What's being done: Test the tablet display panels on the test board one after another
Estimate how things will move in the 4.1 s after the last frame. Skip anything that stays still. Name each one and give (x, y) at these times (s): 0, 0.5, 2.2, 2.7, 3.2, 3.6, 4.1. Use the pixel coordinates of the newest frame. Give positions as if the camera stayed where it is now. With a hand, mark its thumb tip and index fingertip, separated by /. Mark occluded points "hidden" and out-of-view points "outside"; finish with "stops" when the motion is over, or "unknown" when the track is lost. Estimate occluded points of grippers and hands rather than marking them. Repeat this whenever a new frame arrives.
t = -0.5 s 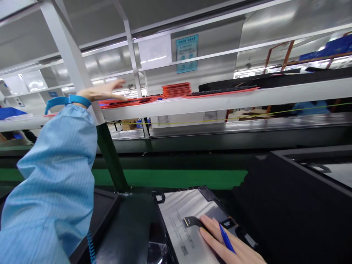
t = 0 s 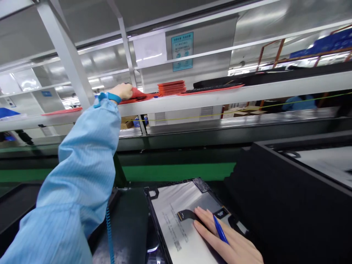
tablet display panel: (154, 248) (154, 248) (154, 248) (164, 259) (137, 255) (168, 263) hidden
blue marker pen: (220, 230) (228, 260) hidden outside outside outside outside
orange flex cable: hidden hidden outside outside (211, 248) outside outside
left hand: (137, 93)/(133, 94) (167, 212)/(175, 200) outside outside outside outside unknown
right hand: (215, 262)/(194, 222) (209, 246)/(196, 242) unknown

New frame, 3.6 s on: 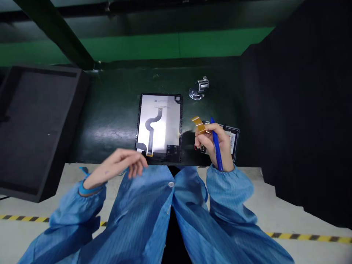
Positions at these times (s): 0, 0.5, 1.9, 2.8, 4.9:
tablet display panel: (159, 127) hidden (159, 118) (160, 123) (170, 60)
blue marker pen: (217, 145) (214, 150) (197, 147) (212, 175) (212, 162)
orange flex cable: (199, 126) (190, 133) (181, 135) (184, 131) hidden
right hand: (196, 134)/(200, 132) (194, 129)/(187, 135) (178, 135)/(178, 142) (183, 142)/(186, 144) (206, 124)/(220, 101)

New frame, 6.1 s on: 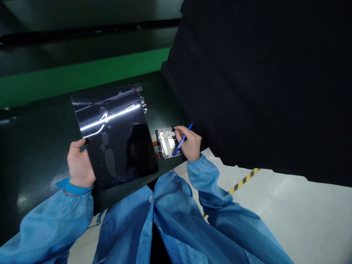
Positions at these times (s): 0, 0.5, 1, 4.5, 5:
tablet display panel: (117, 137) (124, 137) (128, 140) (134, 141) (127, 135)
blue marker pen: (183, 139) (163, 159) (186, 138) (159, 102) (128, 98)
clear protective film: hidden hidden hidden (88, 115) (110, 137)
left hand: (86, 139)/(94, 136) (95, 142)/(107, 132) (95, 144)/(108, 140) (103, 146)/(102, 147) (98, 142)/(107, 136)
right hand: (178, 130)/(175, 128) (146, 149)/(141, 139) (172, 112)/(163, 112) (148, 97)/(143, 76) (90, 86)/(85, 63)

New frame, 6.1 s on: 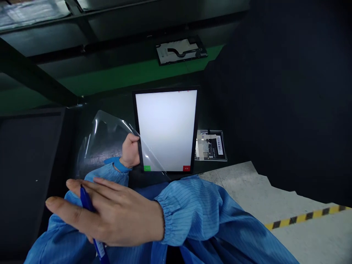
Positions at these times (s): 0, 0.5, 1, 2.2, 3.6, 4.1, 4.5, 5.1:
tablet display panel: (167, 131) (167, 122) (164, 130) stops
blue marker pen: (93, 224) (70, 151) (217, 105) (216, 107) (197, 102) (202, 103) (195, 103) (171, 147)
clear protective film: (110, 147) (100, 111) (141, 135) (157, 116) (161, 123) (160, 123) (160, 125) hidden
left hand: (137, 136)/(143, 130) (139, 133)/(143, 131) (137, 132)/(147, 127) (137, 133)/(147, 126) (138, 131)/(152, 124) (138, 131)/(151, 125) (138, 132)/(152, 125) (140, 134)/(156, 126)
right hand: (69, 219)/(51, 201) (56, 141)/(15, 121) (186, 95)/(196, 93) (184, 91)/(202, 83) (177, 96)/(182, 91) (178, 94)/(190, 90) (173, 98)/(178, 89) (157, 144)/(154, 139)

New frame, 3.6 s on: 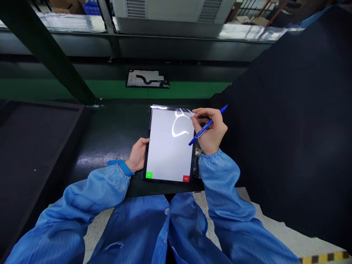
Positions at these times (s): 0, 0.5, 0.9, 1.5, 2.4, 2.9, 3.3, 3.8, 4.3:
tablet display panel: (170, 144) (170, 145) (170, 145) (171, 144) (171, 142) (173, 139) (168, 191) (153, 170) (159, 170)
blue marker pen: (208, 125) (213, 127) (206, 126) (177, 159) (221, 167) (211, 170) (217, 160) (219, 168) (194, 170)
orange flex cable: hidden hidden hidden hidden hidden hidden (197, 152) (196, 160) (177, 164)
left hand: (150, 139)/(162, 135) (149, 139)/(162, 136) (149, 140)/(162, 136) (150, 141)/(165, 138) (149, 140)/(157, 135) (158, 152)/(158, 147) (141, 170)/(166, 170) (131, 153)/(148, 148) (172, 165)/(175, 168)
right hand: (191, 116)/(196, 114) (194, 116)/(204, 115) (188, 118)/(194, 111) (165, 154)/(163, 149) (213, 155)/(209, 153) (196, 156)/(195, 149) (186, 150)/(189, 141) (197, 161)/(202, 158) (179, 163)/(184, 163)

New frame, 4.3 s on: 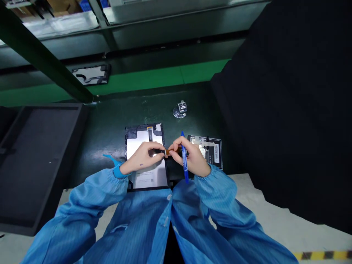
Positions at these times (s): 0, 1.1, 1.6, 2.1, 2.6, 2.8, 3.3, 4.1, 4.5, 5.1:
tablet display panel: (146, 158) (145, 152) (136, 68) (145, 72) stops
blue marker pen: (184, 157) (184, 117) (196, 115) (205, 113) (207, 160) (192, 166) (206, 178) (210, 162) (211, 155) (211, 155)
orange flex cable: (169, 153) (173, 142) (173, 142) (168, 115) (166, 144) (165, 153) (164, 157) (174, 155) (178, 150) (178, 150)
left hand: (163, 154)/(167, 157) (131, 172)/(151, 162) (145, 75)/(148, 69) (169, 94)/(172, 91) (163, 131)/(158, 131) (158, 142)/(153, 142) (151, 148)/(145, 144) (185, 151)/(180, 159) (186, 146)/(183, 152) (188, 146)/(185, 152)
right hand: (170, 152)/(174, 151) (182, 113)/(177, 101) (189, 109)/(188, 98) (201, 102)/(197, 97) (190, 147)/(191, 137) (175, 158)/(179, 147) (188, 161)/(195, 161) (197, 149)/(200, 149) (202, 143)/(204, 144) (201, 144)/(203, 144)

